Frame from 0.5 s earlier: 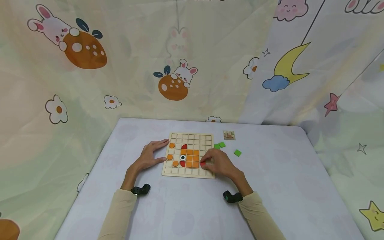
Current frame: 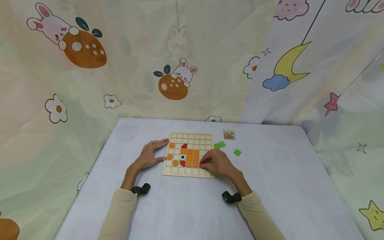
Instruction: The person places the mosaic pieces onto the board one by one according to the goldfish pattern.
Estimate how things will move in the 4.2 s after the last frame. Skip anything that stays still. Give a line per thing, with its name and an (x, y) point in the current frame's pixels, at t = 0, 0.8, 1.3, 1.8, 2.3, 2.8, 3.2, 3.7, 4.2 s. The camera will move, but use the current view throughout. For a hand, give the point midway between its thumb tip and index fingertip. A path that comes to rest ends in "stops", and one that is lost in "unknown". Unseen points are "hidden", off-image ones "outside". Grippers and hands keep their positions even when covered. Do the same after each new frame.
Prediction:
green square tile: (221, 144) (221, 144) (221, 144) (222, 145) (225, 145) (218, 144) (210, 147) stops
right hand: (202, 166) (207, 157) (222, 146) (224, 145) (226, 146) (220, 145) (211, 147) stops

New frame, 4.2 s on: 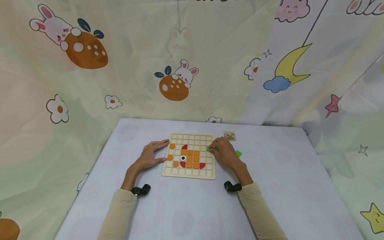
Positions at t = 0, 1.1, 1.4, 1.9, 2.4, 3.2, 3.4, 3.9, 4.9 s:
green square tile: (239, 154) (238, 154) (235, 153) (211, 148) (203, 147) stops
right hand: (211, 149) (239, 156) (235, 155) (211, 150) (203, 148) (203, 148) (203, 148) (215, 140) (214, 145)

